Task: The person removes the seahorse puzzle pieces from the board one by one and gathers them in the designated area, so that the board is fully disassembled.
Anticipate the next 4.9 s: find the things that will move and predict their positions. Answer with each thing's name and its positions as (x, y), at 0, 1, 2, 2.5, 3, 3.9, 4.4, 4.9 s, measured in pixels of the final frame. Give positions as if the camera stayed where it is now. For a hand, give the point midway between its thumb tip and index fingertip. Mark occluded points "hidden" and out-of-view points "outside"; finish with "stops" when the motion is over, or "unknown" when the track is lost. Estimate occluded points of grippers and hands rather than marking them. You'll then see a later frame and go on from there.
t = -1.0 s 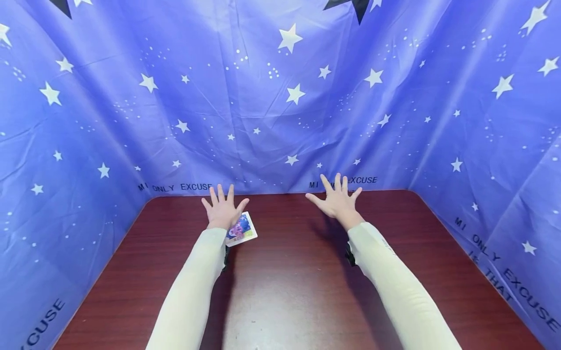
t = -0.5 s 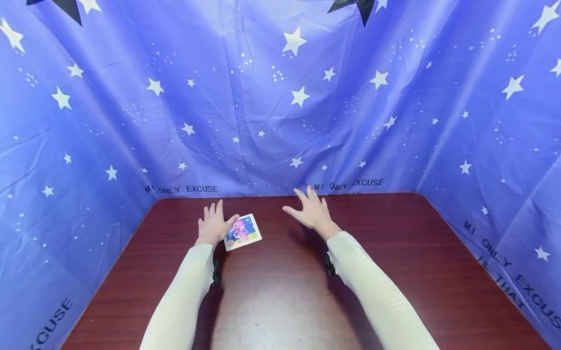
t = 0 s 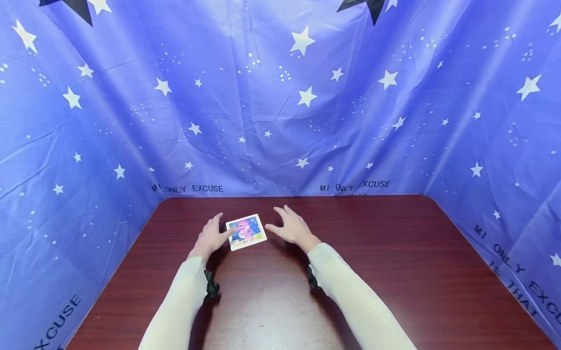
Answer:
wooden seahorse puzzle board: (245, 232) (247, 230) (276, 231) (299, 235) (315, 241) (318, 244) stops
blue puzzle piece: (252, 222) (255, 221) (284, 222) (307, 226) (323, 233) stops
pink puzzle piece: (244, 225) (246, 224) (276, 223) (298, 227) (313, 233) stops
left hand: (230, 222) (240, 237) (272, 238) (294, 241) (309, 247) stops
right hand: (274, 217) (258, 236) (288, 237) (312, 242) (329, 250) (334, 247) (336, 237) (333, 235)

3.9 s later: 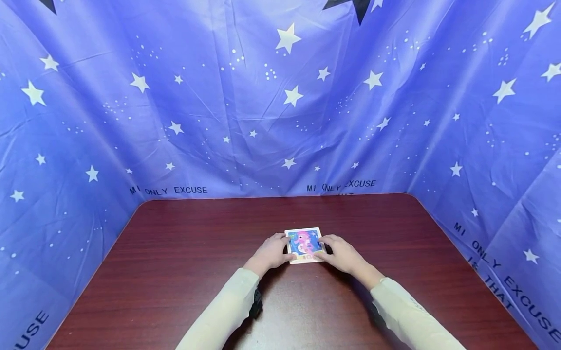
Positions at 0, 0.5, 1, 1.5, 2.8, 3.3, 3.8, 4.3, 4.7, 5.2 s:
right hand: (321, 248) (323, 238) (320, 236) stops

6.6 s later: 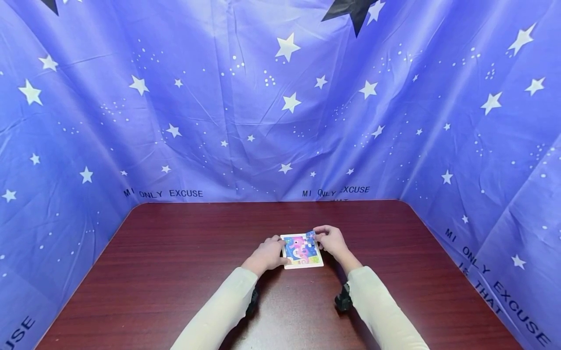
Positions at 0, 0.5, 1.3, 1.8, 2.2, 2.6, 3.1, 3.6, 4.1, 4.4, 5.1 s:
blue puzzle piece: (310, 236) (315, 236) (326, 236) (331, 234) (334, 234) (337, 234) (343, 236) (351, 237) (356, 238) (360, 238) (367, 238)
right hand: (318, 235) (324, 233) (334, 233) (338, 232) (342, 231) (346, 231) (352, 232) (360, 234) (365, 235) (369, 235) (376, 236)

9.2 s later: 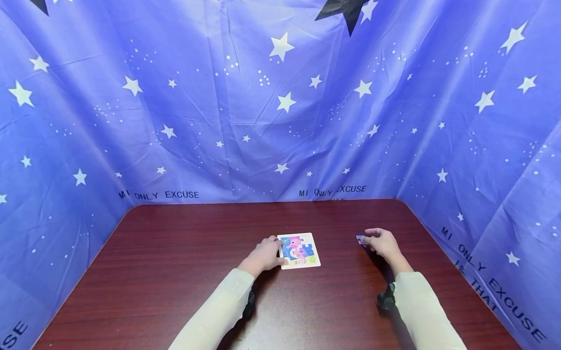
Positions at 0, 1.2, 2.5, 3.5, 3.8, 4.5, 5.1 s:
right hand: (369, 237) (344, 235) (316, 240) (305, 242) stops

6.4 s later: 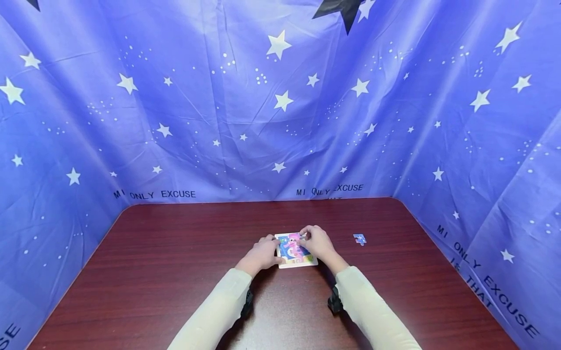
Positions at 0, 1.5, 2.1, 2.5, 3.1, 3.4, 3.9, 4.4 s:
pink puzzle piece: (295, 237) (310, 236) (318, 235) (325, 236) (334, 237) (338, 237) (342, 236) (344, 238)
right hand: (303, 240) (318, 239) (328, 239) (335, 240) (345, 240) (348, 241) (353, 240) (355, 241)

